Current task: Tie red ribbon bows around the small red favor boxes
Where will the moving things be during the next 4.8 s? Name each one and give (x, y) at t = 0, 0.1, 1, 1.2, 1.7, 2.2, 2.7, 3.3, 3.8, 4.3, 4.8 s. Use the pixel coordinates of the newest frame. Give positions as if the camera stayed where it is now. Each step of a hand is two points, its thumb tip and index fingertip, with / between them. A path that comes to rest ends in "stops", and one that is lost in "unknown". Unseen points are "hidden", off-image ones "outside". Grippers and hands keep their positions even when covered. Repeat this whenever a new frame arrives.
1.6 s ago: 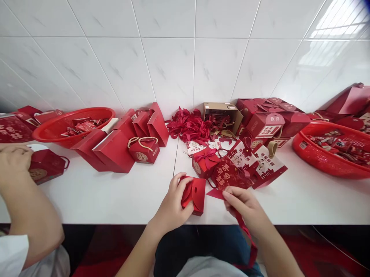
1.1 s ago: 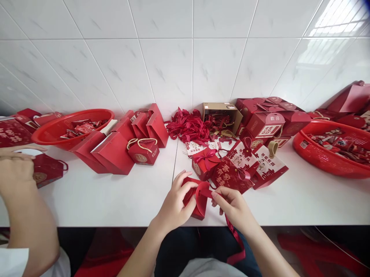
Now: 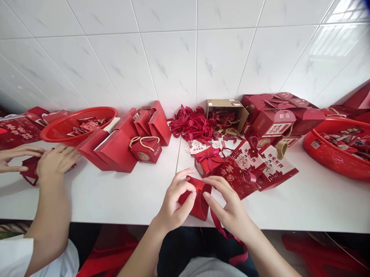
small red favor box: (197, 199) (195, 198) (191, 205) (189, 205) (191, 208) (194, 202) (198, 199) stops
red satin ribbon: (220, 225) (219, 224) (187, 187) (183, 188) (182, 191) (176, 187) (186, 191) (190, 198) stops
left hand: (193, 191)/(196, 198) (192, 189)/(196, 196) (173, 192)/(171, 189) (173, 193)/(170, 189) (176, 196)/(174, 181) (156, 192)/(155, 185) (176, 187)/(175, 182) (170, 195)/(162, 206) (173, 190)/(165, 201) (172, 191)/(163, 202) (172, 194)/(165, 206)
right hand: (205, 195)/(201, 185) (200, 193)/(196, 192) (192, 182)/(191, 182) (189, 185)/(188, 185) (185, 186)/(184, 185) (198, 187)/(197, 181) (214, 197)/(214, 191) (216, 197)/(219, 201) (217, 194)/(220, 203) (217, 195)/(221, 204) (219, 201)/(221, 207)

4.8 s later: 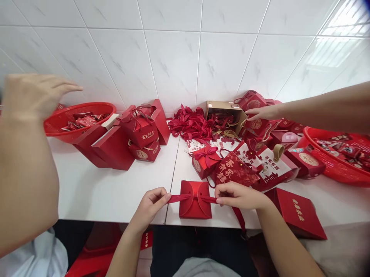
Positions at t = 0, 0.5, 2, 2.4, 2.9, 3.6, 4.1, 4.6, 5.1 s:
red satin ribbon: (191, 197) (191, 200) (186, 188) (184, 188) (194, 187) (197, 164) (195, 182) (196, 174) (198, 192)
left hand: (171, 193)/(163, 204) (171, 195)/(160, 206) (156, 190)/(152, 186) (135, 182)/(140, 182) (177, 160)/(179, 158) (196, 169)/(199, 168) (193, 179)/(192, 188) (186, 189)/(188, 180) (155, 200)/(151, 203)
right hand: (218, 201)/(219, 207) (217, 201)/(222, 208) (215, 180)/(211, 182) (225, 171)/(226, 170) (223, 154)/(221, 155) (204, 165)/(196, 161) (205, 179)/(196, 184) (217, 179)/(206, 174) (253, 210)/(259, 202)

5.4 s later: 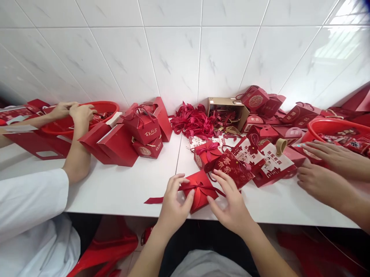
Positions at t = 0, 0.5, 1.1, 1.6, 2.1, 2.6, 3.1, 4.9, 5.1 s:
small red favor box: (199, 191) (198, 190) (202, 197) (204, 198) (204, 203) (205, 201) (201, 201) (215, 173) (215, 173)
red satin ribbon: (199, 186) (198, 187) (200, 194) (206, 192) (208, 199) (204, 197) (200, 197) (213, 168) (213, 168)
red satin ribbon: hidden hidden hidden hidden hidden hidden hidden (183, 182) (196, 186)
left hand: (189, 191)/(189, 184) (192, 189)/(182, 179) (181, 204)/(179, 211) (198, 198)/(207, 196) (203, 199)/(212, 205) (186, 192)/(188, 196) (183, 185)/(185, 188) (171, 217)/(169, 216) unknown
right hand: (213, 197)/(212, 179) (210, 190)/(208, 181) (223, 189)/(225, 200) (204, 197)/(207, 203) (212, 206)/(216, 209) (223, 200)/(226, 203) (219, 207)/(225, 210) (202, 213)/(201, 191) (193, 236)/(185, 196)

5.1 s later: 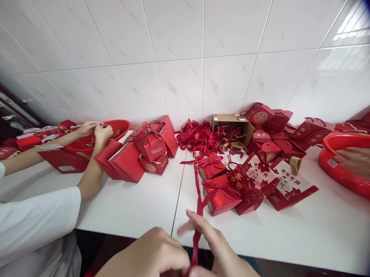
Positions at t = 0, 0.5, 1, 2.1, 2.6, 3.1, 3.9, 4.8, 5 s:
red favor box with cord handles: (150, 145) (151, 144) (180, 204) (194, 222) (198, 225) (197, 224) (193, 224) (191, 234) (193, 228)
red satin ribbon: (199, 212) hidden hidden (228, 233) (226, 232) (221, 235) (209, 250) (201, 252) (182, 218)

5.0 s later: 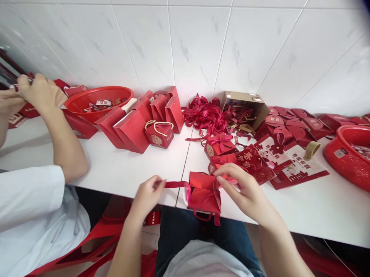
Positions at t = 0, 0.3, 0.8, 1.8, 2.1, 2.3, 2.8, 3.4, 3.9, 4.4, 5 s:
red favor box with cord handles: (204, 194) (204, 193) (202, 195) (206, 198) (206, 199) (205, 198) (203, 194) (206, 203) (208, 206) (211, 213) (222, 237)
red satin ribbon: (186, 187) (199, 185) (211, 196) (206, 195) (203, 195) (204, 195) (200, 190) (202, 198) (208, 201) (212, 205) (238, 207)
left hand: (165, 181)/(161, 188) (170, 179)/(170, 177) (191, 185)/(182, 191) (190, 188)/(180, 199) (175, 196)/(174, 198) (185, 210)/(188, 203) (175, 193)/(175, 183) (183, 199)/(189, 187) (153, 192)/(161, 186) (160, 183)/(162, 177) (225, 170)/(237, 170)
right hand: (219, 180)/(215, 182) (222, 200)/(222, 192) (221, 207)/(224, 197) (222, 189)/(232, 203) (238, 198)/(235, 200) (229, 211)/(221, 217) (233, 202)/(229, 195) (230, 205)/(224, 191) (266, 206)/(266, 206) (297, 200)/(297, 196) (271, 173)/(261, 189)

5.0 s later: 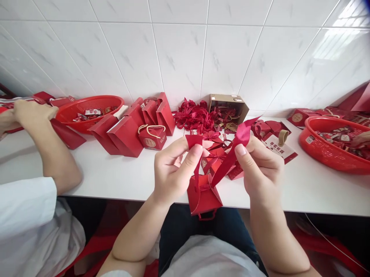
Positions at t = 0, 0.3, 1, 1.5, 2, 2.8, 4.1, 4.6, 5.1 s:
red satin ribbon: (215, 175) (221, 154) (208, 167) (203, 184) (206, 186) (202, 186) (205, 189) (200, 190) (200, 193)
left hand: (201, 146)/(211, 147) (216, 153)/(207, 128) (203, 158)/(205, 146) (157, 183)/(151, 173) (181, 190)/(181, 185) (196, 189)/(188, 195) (198, 194)/(208, 192) (187, 183)/(191, 184) (192, 193)/(191, 201)
right hand: (237, 149)/(233, 163) (231, 149)/(226, 147) (223, 174)/(209, 171) (257, 178)/(252, 182) (222, 194)/(224, 175) (217, 186)/(218, 193) (206, 194)/(208, 196) (213, 196)/(216, 201) (218, 197)/(220, 199)

